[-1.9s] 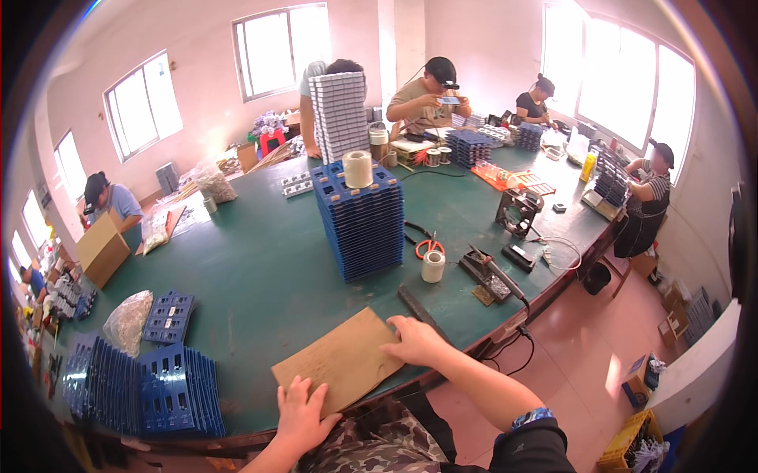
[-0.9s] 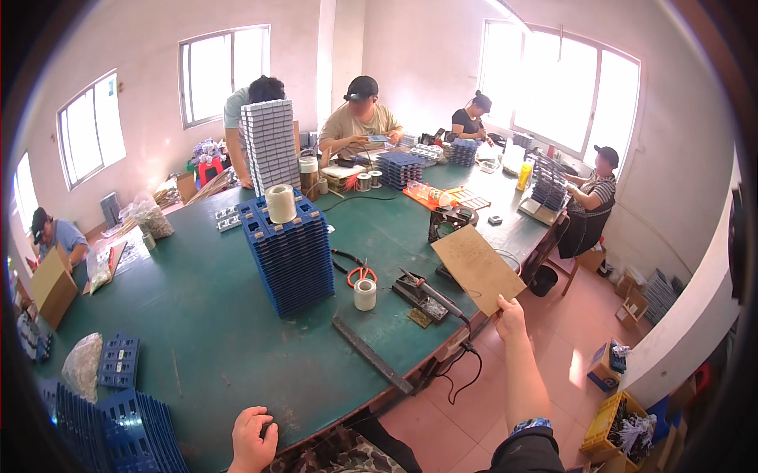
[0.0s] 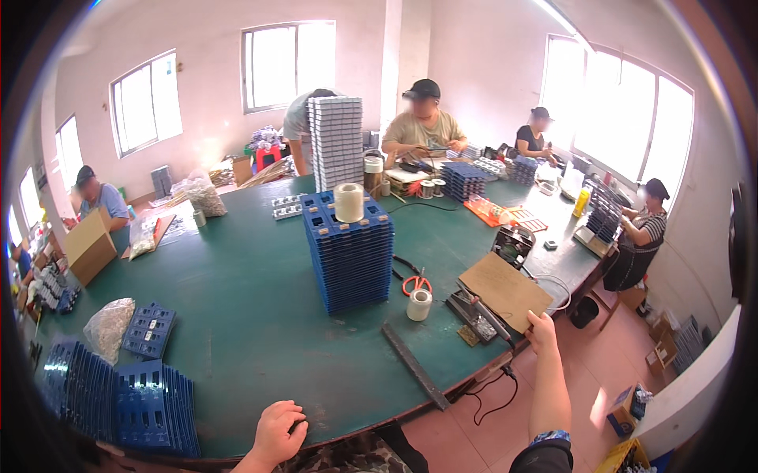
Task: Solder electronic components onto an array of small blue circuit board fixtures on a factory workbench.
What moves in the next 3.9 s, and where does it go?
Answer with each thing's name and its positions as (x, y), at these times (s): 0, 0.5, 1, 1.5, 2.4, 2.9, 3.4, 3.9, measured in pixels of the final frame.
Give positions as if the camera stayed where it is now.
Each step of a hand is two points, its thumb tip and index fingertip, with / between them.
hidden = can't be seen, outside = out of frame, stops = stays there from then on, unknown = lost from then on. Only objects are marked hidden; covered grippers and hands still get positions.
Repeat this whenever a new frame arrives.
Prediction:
stack of blue circuit boards: (349, 236) (349, 236) (351, 238) (352, 236) (345, 240) (321, 243) (318, 241) (315, 237)
stack of blue circuit boards: (355, 289) (355, 289) (357, 290) (358, 288) (349, 293) (325, 296) (322, 293) (321, 288)
roll of clear tape: (348, 202) (348, 202) (348, 202) (351, 203) (343, 205) (322, 211) (321, 208) (312, 206)
left hand: (305, 426)/(302, 420) (303, 342)/(303, 337) (305, 280)/(318, 288) (313, 284)/(323, 283) (297, 279)/(318, 278) (275, 268)/(289, 273) (275, 263)/(291, 264) (271, 255)/(286, 257)
right hand: (530, 314)/(528, 311) (463, 280)/(455, 276) (409, 271)/(398, 278) (407, 267)/(398, 275) (396, 275)/(390, 284) (373, 287)/(366, 296) (373, 285)/(365, 295) (350, 286)/(349, 297)

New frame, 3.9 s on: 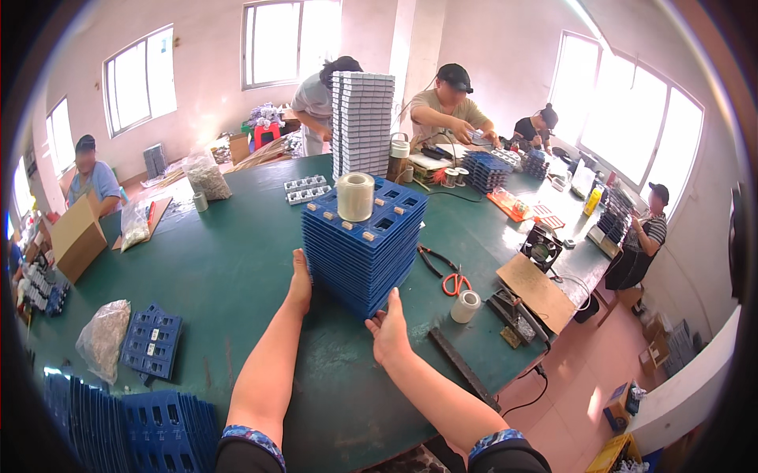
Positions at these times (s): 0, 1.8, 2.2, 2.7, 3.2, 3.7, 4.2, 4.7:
roll of clear tape: (355, 196) (324, 198) (325, 197) (330, 199) (326, 197) (446, 217) (423, 270) (430, 272)
left hand: (296, 250)/(308, 249) (293, 275)/(321, 267) (292, 277)/(320, 271) (304, 273)/(291, 253) (376, 272)/(347, 233) (377, 277)/(349, 238) stops
right hand: (396, 288)/(386, 297) (420, 263)/(407, 276) (420, 265)/(406, 280) (453, 223)/(446, 219) (318, 209)/(325, 190) (443, 220)/(450, 216) (419, 278)/(422, 268) (504, 258)/(506, 255)

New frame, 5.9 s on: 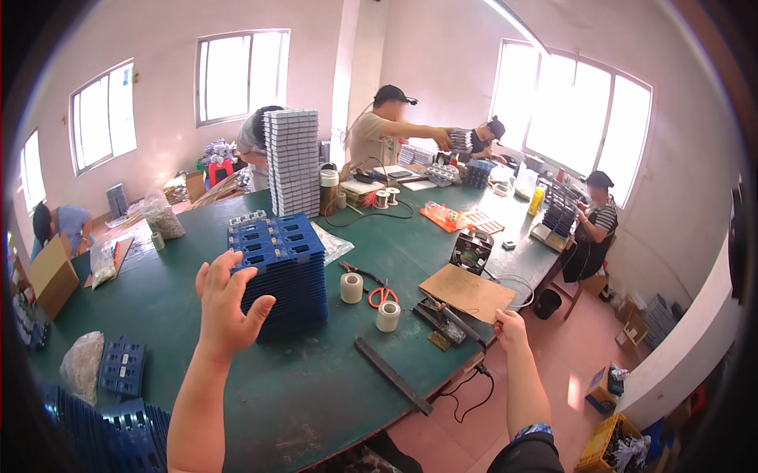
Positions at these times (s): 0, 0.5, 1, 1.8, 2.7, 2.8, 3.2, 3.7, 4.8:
brown cardboard sheet: (467, 293) (358, 214) (270, 229) (275, 241) (276, 240) (275, 241) (275, 241) (274, 237) (316, 444)
stack of blue circuit boards: (280, 257) (280, 257) (280, 257) (280, 257) (271, 275) (270, 276) (270, 275) (271, 272) (285, 416)
left hand: (273, 299)/(250, 274) (222, 231)/(227, 233) (223, 242)/(219, 261) (199, 232)/(219, 261) (214, 244)/(233, 272) (213, 244)/(232, 272) (213, 243)/(233, 267) (213, 240)/(231, 259) (236, 471)/(257, 454)
right hand: (498, 309)/(497, 312) (444, 245)/(437, 238) (332, 223)/(329, 224) (346, 201)/(329, 240) (333, 217)/(318, 247) (333, 217)/(317, 247) (332, 217)/(316, 245) (332, 214)/(314, 238) (395, 414)/(370, 413)

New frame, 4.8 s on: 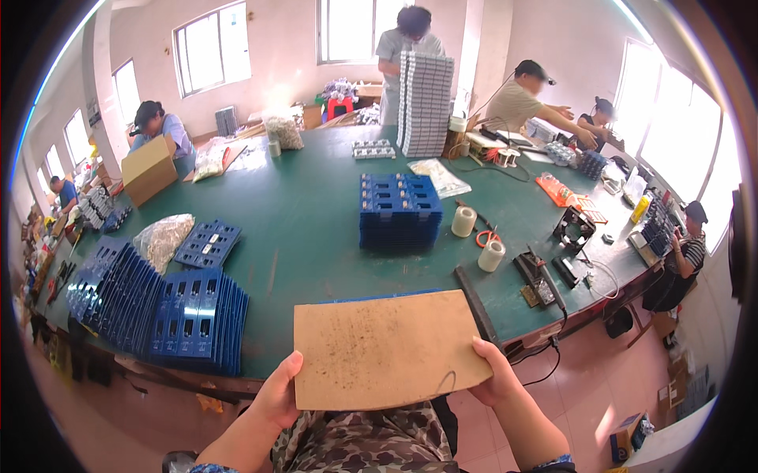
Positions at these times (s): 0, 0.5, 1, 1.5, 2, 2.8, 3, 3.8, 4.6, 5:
brown cardboard sheet: (388, 350) (379, 376) (442, 364) (456, 350) (457, 347) (376, 375) (378, 387) hidden (441, 331) (440, 333)
stack of blue circuit boards: (385, 294) (375, 350) (382, 396) (385, 397) (385, 398) (376, 353) (373, 344) (381, 350) (381, 376) (379, 379)
left hand: (296, 352)/(323, 346) (291, 397)/(308, 383) (304, 395)/(314, 392) (304, 391)/(314, 388) (304, 392)/(304, 387) (301, 392)/(320, 375) (298, 410)/(293, 335) (313, 370)/(318, 386) (320, 407)/(322, 421) (312, 397)/(320, 419)
right hand: (476, 341)/(449, 338) (468, 383)/(453, 368) (474, 389)/(467, 384) (465, 376)/(457, 379) (462, 375)/(451, 381) (451, 379)/(425, 364) (461, 394)/(433, 354) (445, 356)/(444, 337) (445, 373)/(445, 368) (445, 377)/(444, 370)

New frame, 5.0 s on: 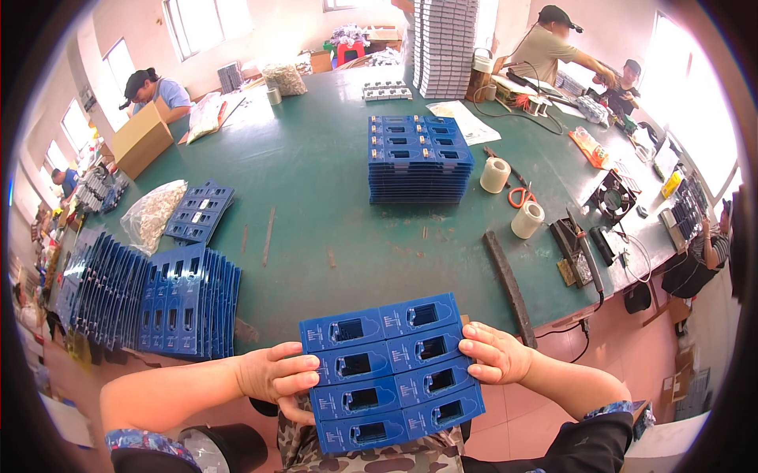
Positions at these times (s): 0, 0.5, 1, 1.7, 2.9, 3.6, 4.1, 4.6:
stack of blue circuit boards: (390, 372) (391, 371) (392, 370) (393, 370) (393, 363) (394, 361) (395, 360) (403, 349)
left hand: (312, 390)/(318, 424) (310, 437)/(322, 403) (343, 421)/(346, 383) (345, 429)/(366, 382) (334, 425)/(360, 377) (340, 423)/(362, 374) (351, 416)/(357, 367) (359, 397)/(366, 346)
right hand: (466, 368)/(468, 369) (464, 367)/(466, 369) (465, 367)/(467, 367) (467, 363)/(472, 371) (487, 387)/(459, 388) (476, 384)/(457, 375) (478, 382)/(458, 375) (484, 373)/(463, 370)

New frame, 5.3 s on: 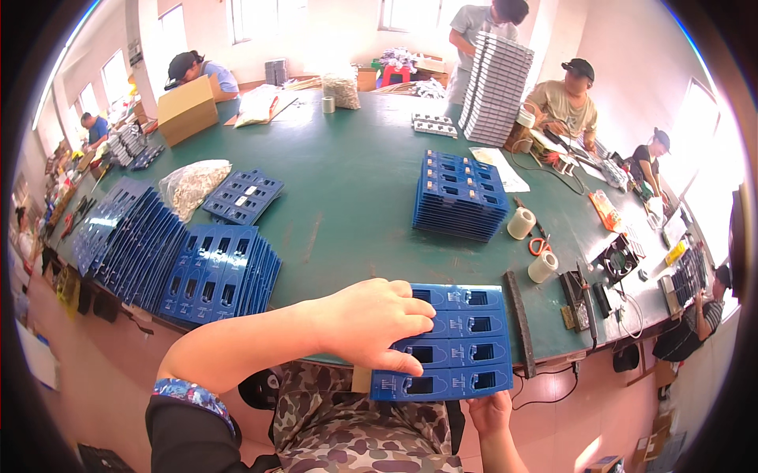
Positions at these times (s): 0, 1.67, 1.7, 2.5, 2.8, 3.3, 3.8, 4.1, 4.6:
brown cardboard sheet: (361, 380) (374, 328) (373, 328) (377, 328) (378, 324) (385, 315) (392, 306) (405, 320) (405, 320)
stack of blue circuit boards: (441, 341) (443, 332) (442, 332) (451, 312) (451, 308) (449, 295) (447, 283) (454, 280) (454, 280)
left hand: (415, 371)/(425, 324) (363, 391)/(360, 361) (364, 390)/(360, 361) (384, 381)/(377, 350) (385, 377)/(379, 347) (384, 366)/(376, 341) (386, 356)/(378, 329) (379, 330)/(374, 306) (421, 355)/(425, 305)
right hand: (496, 381)/(485, 374) (494, 386)/(491, 377) (495, 385)/(492, 376) (509, 356)/(505, 350) (511, 350)/(507, 343) (509, 332)/(503, 325) (503, 315)/(501, 310) (509, 318)/(510, 308) (517, 338)/(533, 321)

